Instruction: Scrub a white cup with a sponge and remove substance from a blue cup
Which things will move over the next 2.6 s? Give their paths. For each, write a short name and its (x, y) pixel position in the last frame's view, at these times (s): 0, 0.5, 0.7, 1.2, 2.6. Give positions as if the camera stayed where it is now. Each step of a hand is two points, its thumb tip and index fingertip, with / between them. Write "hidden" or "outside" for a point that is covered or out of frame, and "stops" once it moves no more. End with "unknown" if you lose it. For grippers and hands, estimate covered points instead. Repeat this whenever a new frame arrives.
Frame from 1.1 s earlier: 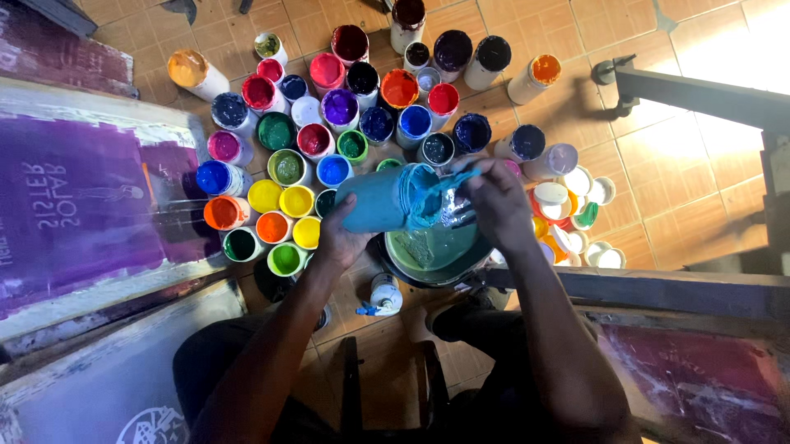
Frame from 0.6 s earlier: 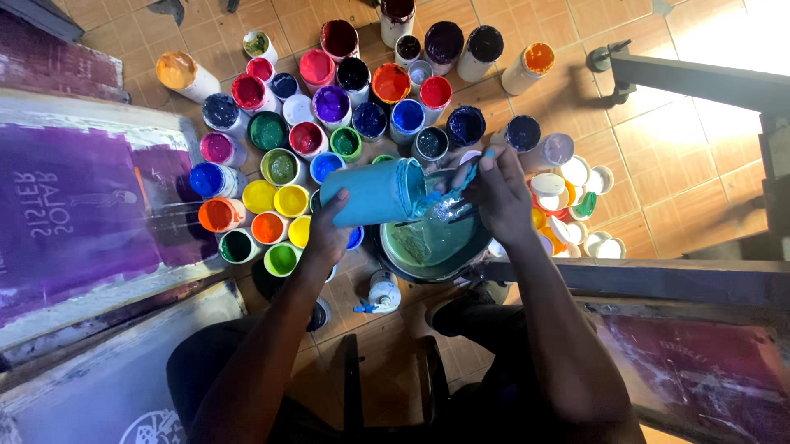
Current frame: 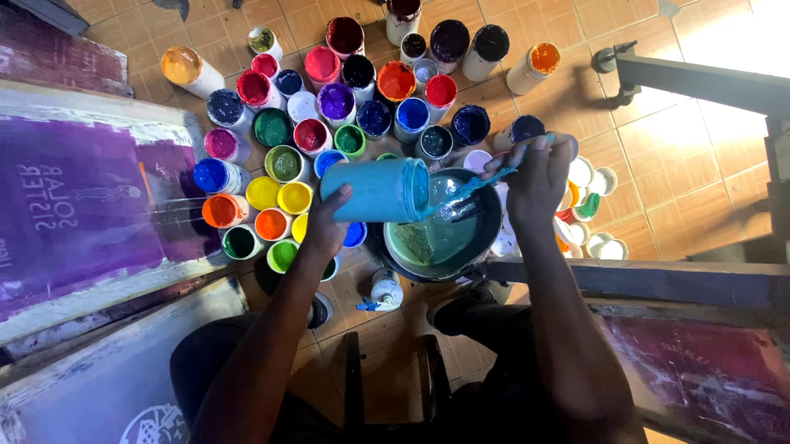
blue ink cup: (375, 191) (376, 201) (369, 194) (358, 185) (378, 196)
blue ink-coated spoon: (469, 189) (459, 195) hidden hidden (408, 189)
left hand: (352, 182)/(339, 165) (335, 186)/(347, 172) (322, 181)/(342, 170) (306, 179)/(331, 174) (334, 185)/(357, 196)
right hand: (547, 141)/(534, 142) (466, 193)/(470, 182) (449, 213)/(446, 207) (447, 201)/(449, 197) (416, 192)/(415, 188)

